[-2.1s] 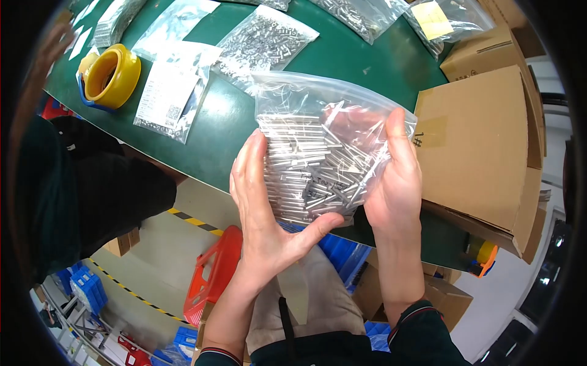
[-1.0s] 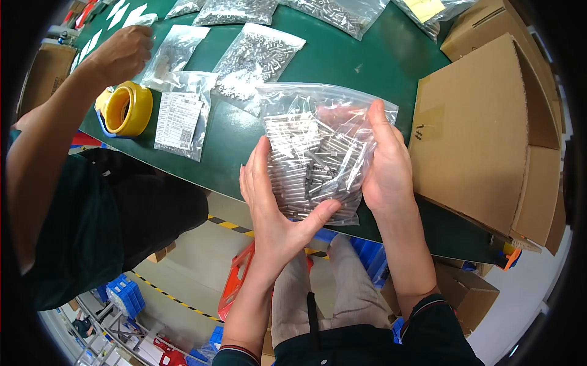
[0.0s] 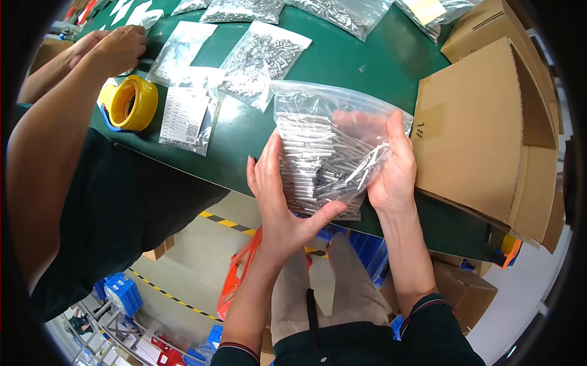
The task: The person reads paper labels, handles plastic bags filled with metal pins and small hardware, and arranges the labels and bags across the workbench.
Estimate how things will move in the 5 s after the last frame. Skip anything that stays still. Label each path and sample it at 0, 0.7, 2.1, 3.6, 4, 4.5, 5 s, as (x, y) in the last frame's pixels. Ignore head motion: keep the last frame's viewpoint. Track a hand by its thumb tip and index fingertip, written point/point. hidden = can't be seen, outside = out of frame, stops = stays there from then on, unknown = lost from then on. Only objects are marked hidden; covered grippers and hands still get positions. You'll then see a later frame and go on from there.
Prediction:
large zip bag of long metal pins: (332, 152) (331, 149) (334, 137) (327, 151) stops
left hand: (348, 209)/(275, 140) (338, 204)/(339, 179) (339, 194)/(342, 164) outside outside (188, 352)/(190, 351) (134, 292)/(135, 293)
right hand: (403, 113)/(357, 118) (388, 98)/(353, 102) (371, 147)/(380, 123) (247, 355)/(253, 352) (243, 350)/(252, 348) (246, 351)/(251, 353) (249, 350)/(257, 348)

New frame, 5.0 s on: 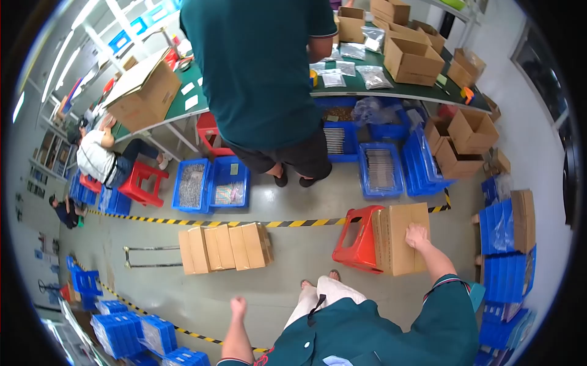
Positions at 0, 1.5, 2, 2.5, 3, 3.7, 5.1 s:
left hand: (244, 299)/(245, 301) (254, 228)/(254, 229) (257, 207)/(257, 210) (264, 204)/(264, 208) (251, 215)/(250, 218) (232, 249)/(234, 252) (179, 107)/(180, 104)
right hand: (407, 229)/(411, 230) (407, 236)/(412, 234) (405, 239)/(410, 238) (404, 242)/(408, 242) (406, 238)/(410, 238) (410, 253)/(412, 252) (206, 148)/(206, 148)

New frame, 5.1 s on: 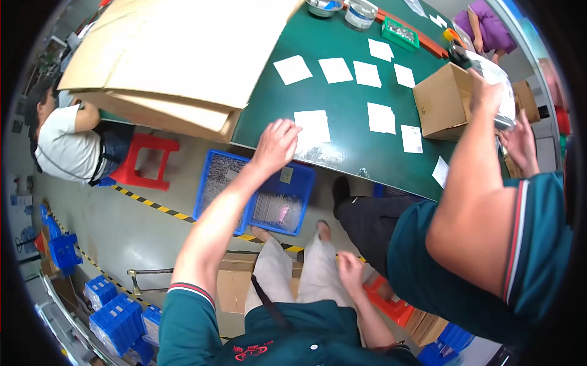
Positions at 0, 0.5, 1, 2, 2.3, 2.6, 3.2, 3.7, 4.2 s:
white printed paper label: (312, 126) (312, 126) (311, 123) (322, 279) (396, 331) (442, 335) (470, 308) (500, 262) (506, 186)
left hand: (294, 139)/(298, 131) (290, 133)/(298, 119) (292, 136)/(303, 122) (283, 124)/(281, 106) (311, 239)/(312, 234) (427, 335)/(427, 323) (460, 307)/(459, 303) (488, 263)/(485, 260) (484, 248)/(485, 239)
right hand: (343, 257)/(342, 255) (330, 147)/(327, 137) (325, 135)/(324, 124) (327, 276)/(330, 268) (394, 327)/(397, 318) (437, 335)/(437, 328) (461, 310)/(466, 300) (491, 263)/(490, 260) (495, 182)/(495, 176)

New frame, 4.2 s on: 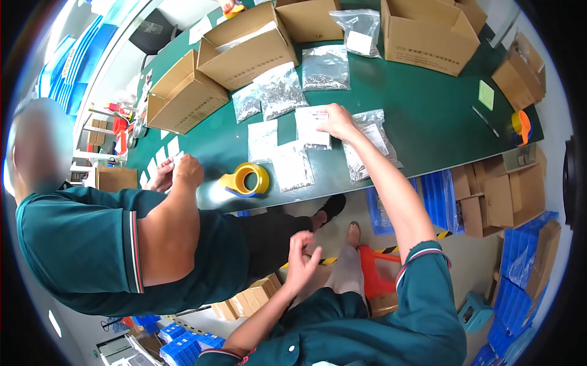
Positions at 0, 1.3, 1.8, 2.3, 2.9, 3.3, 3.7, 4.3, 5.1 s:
small zip bag of short metal parts: (314, 130) (312, 127) (310, 130) (298, 114) (221, 141) stops
white printed paper label: (313, 125) (304, 117) (299, 119) (281, 111) (206, 103) (225, 79) stops
left hand: (321, 250)/(312, 236) (339, 160)/(327, 138) unknown
right hand: (318, 127)/(322, 116) (318, 118)/(324, 102) (311, 128)/(314, 116) (296, 112)/(290, 107) (217, 140)/(215, 134) (216, 131)/(213, 125) (303, 92)/(299, 87) (338, 87)/(328, 81) (341, 88)/(328, 82)

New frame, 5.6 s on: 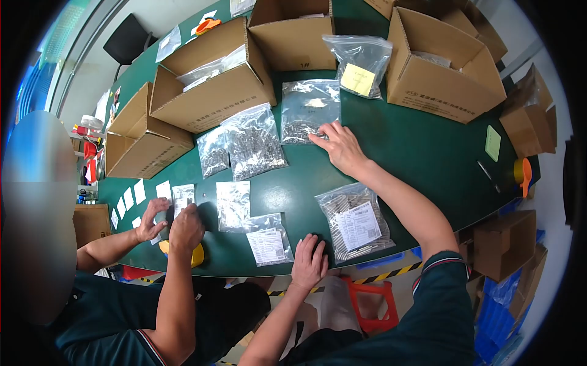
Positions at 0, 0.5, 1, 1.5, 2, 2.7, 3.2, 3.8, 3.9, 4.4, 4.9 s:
left hand: (325, 256)/(323, 241) (324, 256)/(322, 241) (310, 337)/(309, 334) outside outside (176, 329)/(175, 326) (116, 249)/(111, 242) (122, 236)/(114, 227) stops
right hand: (330, 145)/(314, 136) (327, 148)/(312, 137) (302, 287)/(300, 280) (328, 341)/(329, 341) (271, 334)/(277, 333) (175, 330)/(182, 330) (144, 262)/(141, 255) (119, 241)/(116, 236) (118, 235)/(115, 229) (125, 227)/(122, 220) (125, 228)/(122, 221)

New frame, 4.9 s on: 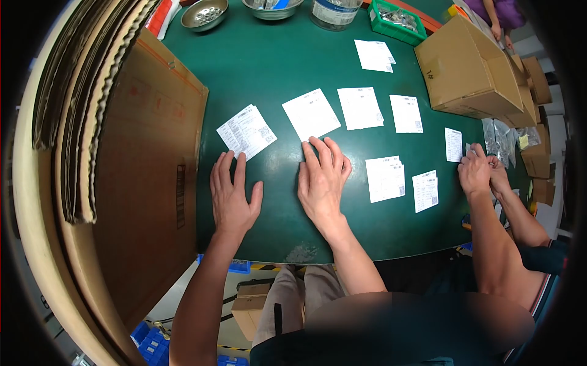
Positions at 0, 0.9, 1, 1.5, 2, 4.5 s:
right hand: (307, 165)/(309, 146) (362, 162)/(367, 143) (364, 159)/(369, 140) (355, 155)/(363, 136) (370, 186)/(374, 169) (390, 152)/(402, 136)

